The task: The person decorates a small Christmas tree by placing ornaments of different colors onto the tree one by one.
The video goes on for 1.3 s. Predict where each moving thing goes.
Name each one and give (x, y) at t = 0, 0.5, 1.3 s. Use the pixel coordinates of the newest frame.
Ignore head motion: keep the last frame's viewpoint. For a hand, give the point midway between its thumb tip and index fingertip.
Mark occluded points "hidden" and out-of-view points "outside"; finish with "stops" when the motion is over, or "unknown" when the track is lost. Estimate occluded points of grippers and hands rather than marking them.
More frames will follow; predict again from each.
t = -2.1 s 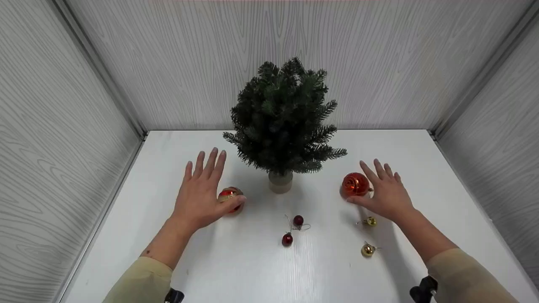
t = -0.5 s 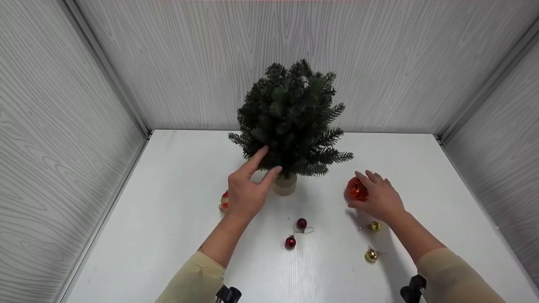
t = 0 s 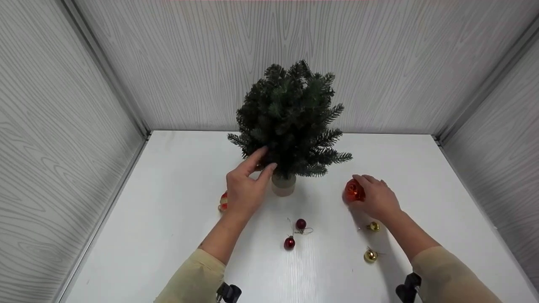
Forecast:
large red bauble with gold swirls: (355, 191) (353, 188) (344, 186)
right hand: (348, 186) (348, 183) (344, 176)

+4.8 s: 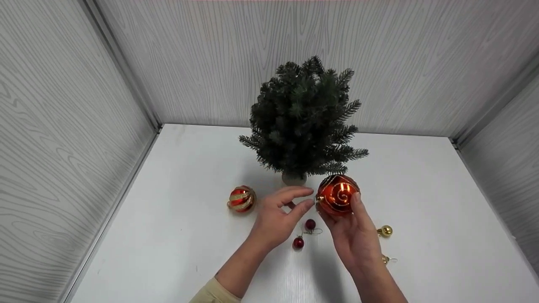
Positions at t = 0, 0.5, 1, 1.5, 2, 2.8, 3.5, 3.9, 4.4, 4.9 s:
large red bauble with gold swirls: (339, 195) (338, 196) (339, 197) (338, 197) (336, 199) (321, 208) (299, 213) (293, 210) (288, 206) (286, 207)
left hand: (311, 193) (312, 198) (312, 199) (310, 203) (298, 191) (297, 179) (296, 184) (290, 184) stops
right hand: (342, 181) (340, 182) (341, 182) (340, 183) (338, 187) (320, 197) (308, 208) (309, 197) (295, 188) (288, 188)

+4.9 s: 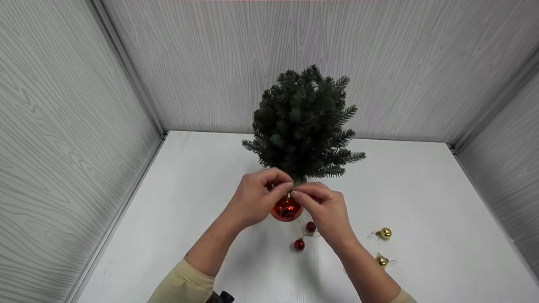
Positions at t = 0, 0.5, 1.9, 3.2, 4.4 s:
large red bauble with gold swirls: (286, 206) (288, 209) (285, 203) (271, 169) (268, 165)
left hand: (288, 182) (290, 182) (283, 179) (267, 137) (267, 132)
right hand: (289, 188) (287, 187) (290, 180) (277, 140) (278, 134)

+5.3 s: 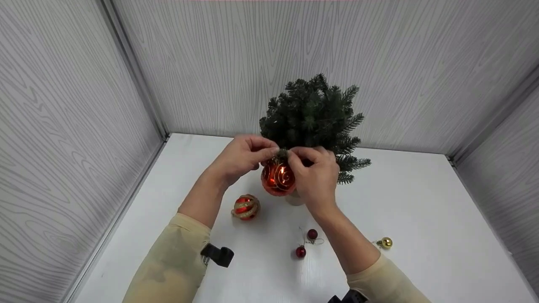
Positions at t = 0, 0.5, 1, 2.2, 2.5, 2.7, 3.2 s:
left hand: (276, 148) (276, 151) (278, 153) (271, 152) (262, 153) (253, 156) (241, 170)
right hand: (285, 149) (285, 153) (286, 153) (317, 152) (336, 153) (344, 159) (344, 172)

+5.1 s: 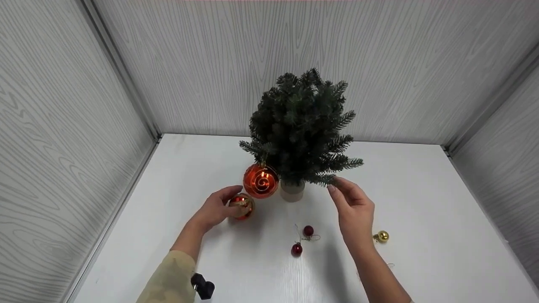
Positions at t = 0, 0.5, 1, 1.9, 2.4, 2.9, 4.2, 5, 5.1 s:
red and gold striped bauble: (241, 206) (243, 211) (239, 215) (269, 226) (291, 232) (295, 226) (294, 215) (293, 220) (295, 221)
left hand: (242, 193) (243, 200) (240, 204) (263, 217) (283, 222) (285, 217) (284, 207) (284, 212) (284, 213)
right hand: (328, 179) (329, 179) (328, 179) (328, 179) (327, 180) (332, 183) (310, 228) (329, 218) (330, 213)

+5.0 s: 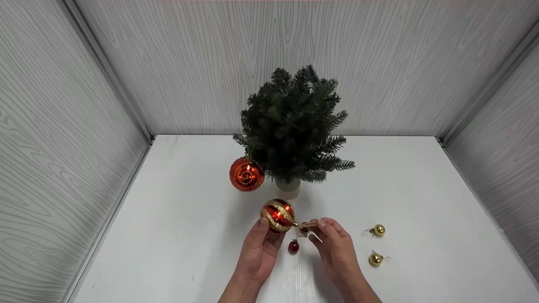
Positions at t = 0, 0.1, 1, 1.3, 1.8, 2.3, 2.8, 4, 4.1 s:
red and gold striped bauble: (277, 216) (279, 217) (306, 231) (313, 228) (314, 223) (311, 224) (299, 219) (295, 174) (293, 169)
left hand: (269, 208) (270, 209) (275, 215) (276, 209) (296, 202) (306, 200) (299, 190) (285, 137) (284, 133)
right hand: (314, 218) (315, 214) (305, 205) (310, 203) (306, 199) (304, 196) (307, 188) (306, 141) (304, 136)

